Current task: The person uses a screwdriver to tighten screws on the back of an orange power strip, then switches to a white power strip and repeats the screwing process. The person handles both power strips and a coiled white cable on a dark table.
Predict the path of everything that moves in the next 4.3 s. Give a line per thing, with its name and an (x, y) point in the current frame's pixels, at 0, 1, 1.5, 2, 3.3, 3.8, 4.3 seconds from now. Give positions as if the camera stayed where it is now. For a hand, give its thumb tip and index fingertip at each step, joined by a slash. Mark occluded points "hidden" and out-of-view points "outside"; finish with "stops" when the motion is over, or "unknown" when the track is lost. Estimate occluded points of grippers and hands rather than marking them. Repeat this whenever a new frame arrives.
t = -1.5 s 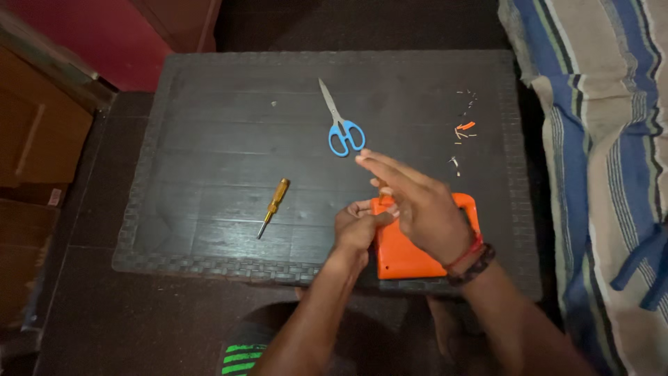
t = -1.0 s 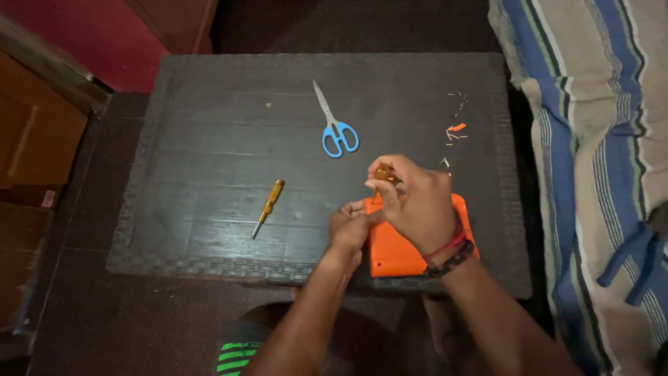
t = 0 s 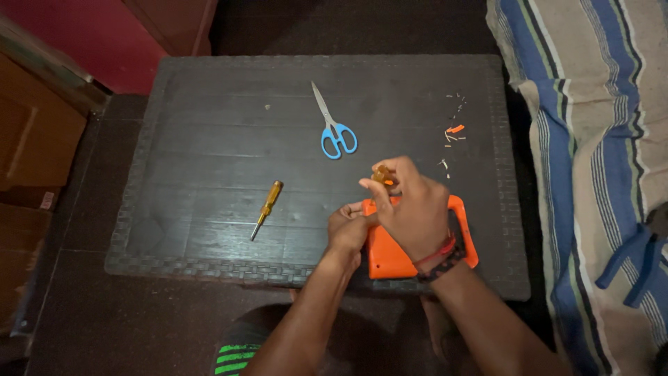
orange power strip with handle: (415, 239) (397, 214) (392, 180) (404, 219) (403, 226) (401, 225) (395, 225)
long yellow screwdriver: (383, 181) (477, 189) (454, 193) (447, 200) (453, 197) (457, 206) (409, 206)
amber tester screwdriver: (267, 209) (267, 209) (267, 209) (267, 209) (267, 209) (267, 209) (271, 193)
left hand: (383, 212)/(379, 204) (354, 195)/(349, 189) (352, 191)/(331, 172) (368, 199)/(357, 177) (379, 223)/(365, 201) (378, 219)/(366, 198) (288, 202)/(263, 187)
right hand: (365, 181)/(383, 170) (499, 146)/(488, 152) (436, 166)/(448, 165) (425, 181)/(435, 182) (481, 148)/(459, 161) (457, 160)/(445, 169) (429, 181)/(445, 167)

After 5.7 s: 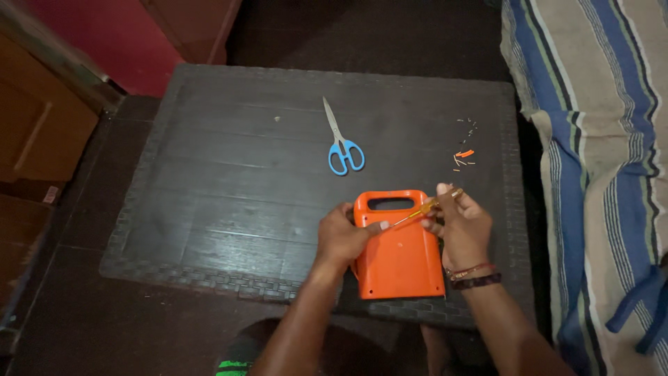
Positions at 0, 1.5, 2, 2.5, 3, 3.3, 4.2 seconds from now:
amber tester screwdriver: (423, 211) (398, 203) (369, 204) (369, 208) (363, 213) (365, 209) (368, 211)
left hand: (387, 223)/(368, 210) (384, 232)/(374, 208) (376, 230)/(371, 209) stops
right hand: (441, 187)/(435, 193) (401, 197)/(418, 168) (375, 209)/(368, 180) (376, 208)/(366, 189) (377, 218)/(352, 189) (369, 213)/(360, 195) (375, 213)/(365, 197)

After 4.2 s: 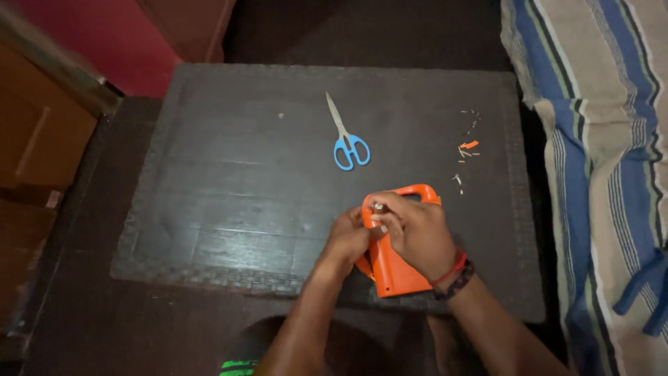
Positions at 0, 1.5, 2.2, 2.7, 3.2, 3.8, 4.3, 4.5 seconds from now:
right hand: (383, 212)/(372, 197) (365, 218)/(370, 195) (365, 217)/(384, 211) (372, 219)/(363, 195) (360, 213)/(379, 206) (385, 218)/(358, 195) (363, 211)/(391, 212) (365, 213)/(391, 215)

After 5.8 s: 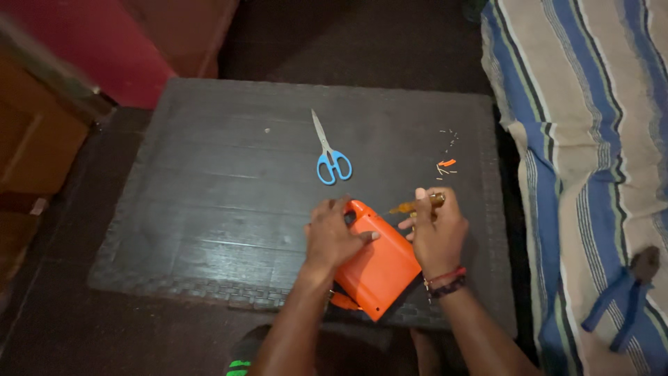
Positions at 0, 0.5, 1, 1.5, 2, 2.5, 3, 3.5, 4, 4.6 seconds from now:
amber tester screwdriver: (411, 207) (426, 204) (390, 204) (369, 214) (366, 214) (362, 213) (366, 210) (368, 211) (365, 211) (350, 214)
left hand: (376, 238)/(348, 199) (362, 239)/(330, 223) (353, 230)/(336, 217) (357, 234)/(341, 213) (358, 233)/(340, 214) (357, 232)/(341, 215) (356, 230)/(340, 214) (353, 223)/(339, 213) (341, 216)/(341, 212) (345, 224)/(340, 213)
right hand: (420, 190)/(421, 196) (429, 187)/(446, 171) (389, 199)/(414, 164) (371, 215)/(387, 183) (368, 214)/(379, 187) (361, 213)/(369, 195) (363, 207)/(372, 184) (367, 205)/(378, 180) (369, 207)/(377, 181) (358, 214)/(348, 189)

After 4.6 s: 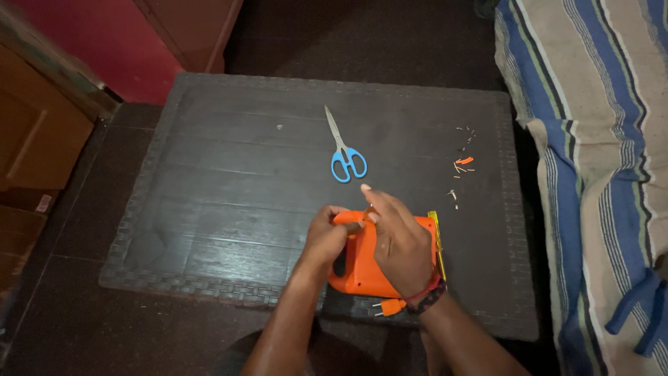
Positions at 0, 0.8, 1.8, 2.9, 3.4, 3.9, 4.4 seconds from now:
right hand: (376, 212)/(367, 186) (373, 204)/(369, 185) (369, 210)/(368, 196) (366, 206)/(372, 188) (362, 211)/(358, 183) (360, 204)/(368, 192) (364, 211)/(367, 188)

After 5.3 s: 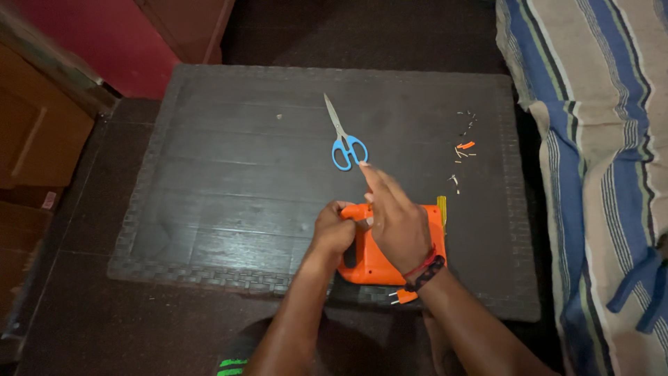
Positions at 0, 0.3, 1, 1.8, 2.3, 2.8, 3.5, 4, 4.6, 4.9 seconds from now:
amber tester screwdriver: (370, 198) (369, 198) (373, 194) (374, 194) (378, 196) (381, 197) (385, 199) (372, 197) (382, 194) (387, 194)
right hand: (374, 196)/(365, 164) (366, 197)/(361, 174) (372, 193)/(368, 167) (376, 194)/(369, 171) (364, 197)/(381, 188) (379, 203)/(358, 169) (360, 201)/(377, 177) (377, 197)/(364, 178) (369, 196)/(386, 191) (375, 195)/(390, 190)

